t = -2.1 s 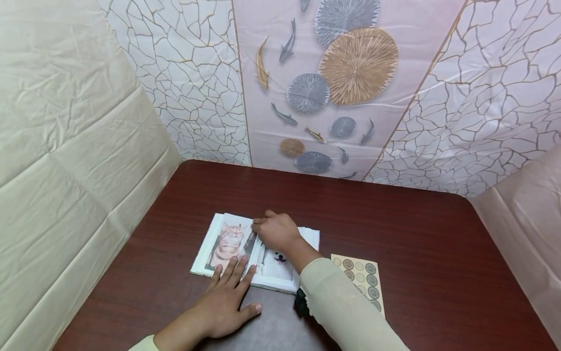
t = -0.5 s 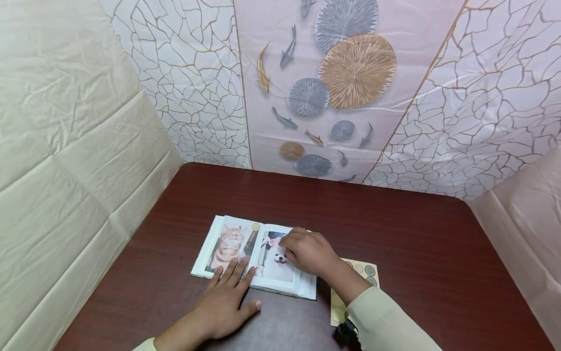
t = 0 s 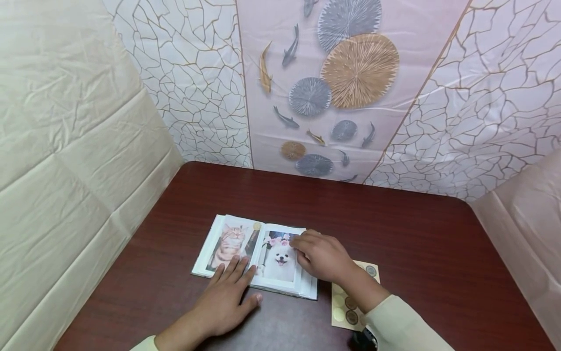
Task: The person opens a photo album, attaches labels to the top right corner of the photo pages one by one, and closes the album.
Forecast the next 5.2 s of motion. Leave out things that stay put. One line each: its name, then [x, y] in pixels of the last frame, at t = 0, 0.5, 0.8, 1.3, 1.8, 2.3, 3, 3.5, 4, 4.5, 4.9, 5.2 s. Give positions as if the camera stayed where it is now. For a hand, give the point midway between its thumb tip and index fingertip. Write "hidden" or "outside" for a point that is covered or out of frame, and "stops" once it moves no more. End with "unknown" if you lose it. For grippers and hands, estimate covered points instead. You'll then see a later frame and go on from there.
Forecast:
yellow sheet of round stickers: [352, 297] [352, 297] [352, 297] [352, 297] [352, 297] [352, 297] [352, 297] [368, 285] [377, 277] [375, 280] [375, 283] [371, 286]
left hand: [264, 279] [268, 273] [272, 273] [279, 274] [288, 277] [302, 284] [315, 298] [326, 304] [331, 296] [340, 283] [337, 279] [337, 279]
right hand: [299, 246] [308, 251] [319, 255] [332, 260] [346, 267] [354, 280] [350, 307] [352, 310] [356, 306] [359, 313] [354, 319] [352, 306]

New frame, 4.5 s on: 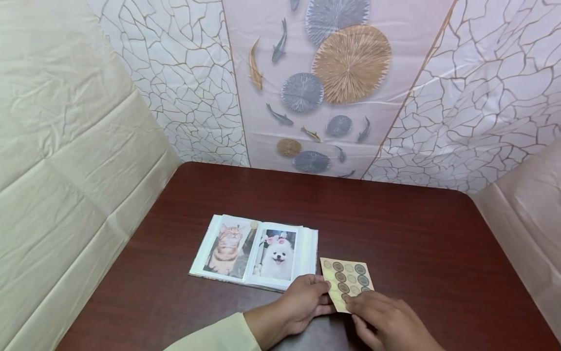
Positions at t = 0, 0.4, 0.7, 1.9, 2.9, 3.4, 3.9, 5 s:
yellow sheet of round stickers: [349, 285] [346, 289] [344, 292] [352, 307] stops
small round tan sticker: [327, 264] [327, 264] [327, 264] [340, 265] [350, 267] [353, 269] [354, 271] [359, 272]
left hand: [337, 281] [334, 277] [334, 277] [345, 286] [345, 281] [341, 276] [340, 275] [298, 284]
right hand: [354, 311] [349, 317] [348, 305] [346, 268] [359, 267] [359, 270] stops

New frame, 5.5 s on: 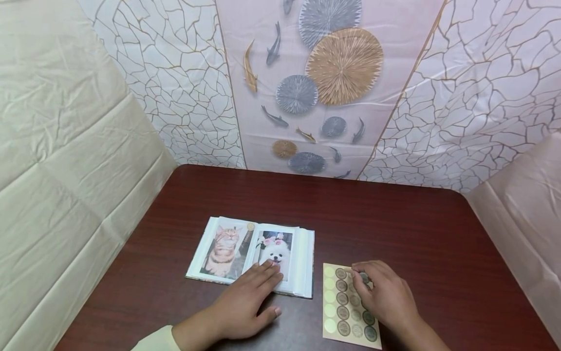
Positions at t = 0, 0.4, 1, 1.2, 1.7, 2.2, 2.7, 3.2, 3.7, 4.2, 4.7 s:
small round tan sticker: [352, 269] [351, 268] [336, 255] [330, 251] [311, 234] [306, 230] [303, 229] [299, 228] [296, 227] [293, 228] [292, 230]
right hand: [358, 269] [357, 268] [345, 256] [339, 250] [320, 236] [314, 231] [309, 228] [304, 227] [302, 225] [299, 225] [297, 229]

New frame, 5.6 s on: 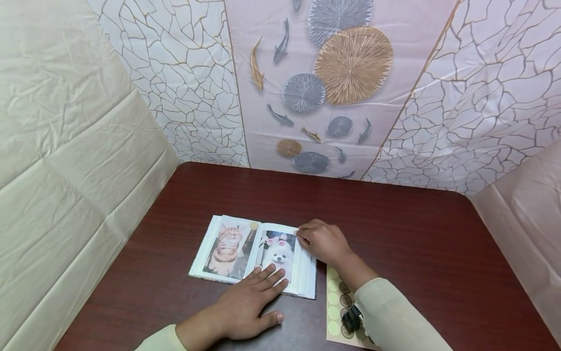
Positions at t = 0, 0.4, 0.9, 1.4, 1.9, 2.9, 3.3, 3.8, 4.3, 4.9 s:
right hand: [303, 234] [303, 239] [302, 241] [303, 243] [311, 258] [305, 292] [307, 292] stops

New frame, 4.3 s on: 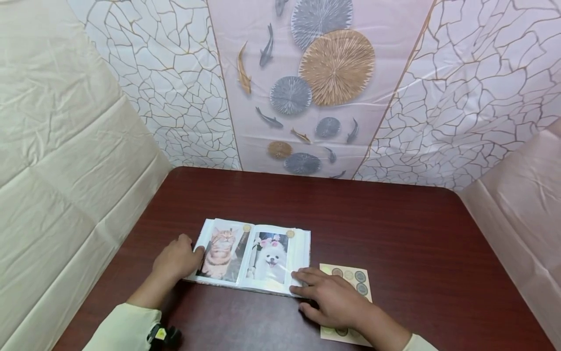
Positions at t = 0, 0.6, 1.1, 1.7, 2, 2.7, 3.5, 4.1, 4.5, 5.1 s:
photo album with landscape cover: [247, 257] [247, 257] [247, 257] [248, 257] [249, 256] [251, 255] [262, 254] [272, 254] [276, 256] [282, 257]
yellow sheet of round stickers: [348, 297] [348, 297] [348, 297] [348, 297] [348, 297] [348, 297] [346, 296] [348, 293] [350, 290] [351, 278]
left hand: [202, 245] [210, 234] [207, 241] [198, 263] [195, 259] [203, 255] [235, 261] [258, 272] [269, 278] [280, 281]
right hand: [300, 295] [300, 295] [300, 295] [300, 296] [300, 296] [309, 294] [338, 306] [339, 304] [341, 299] [342, 287]

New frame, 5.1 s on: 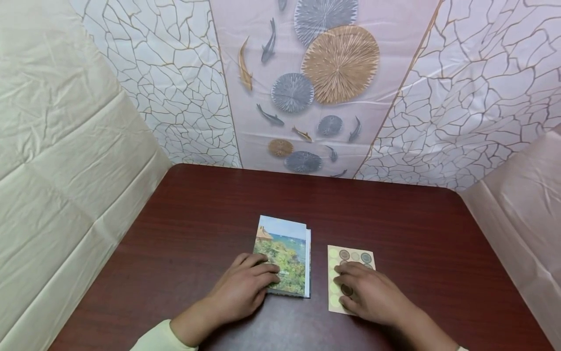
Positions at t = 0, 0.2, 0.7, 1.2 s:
yellow sheet of round stickers: [352, 279] [349, 275] [340, 269] [340, 268]
right hand: [343, 288] [340, 283] [332, 277] [332, 278]

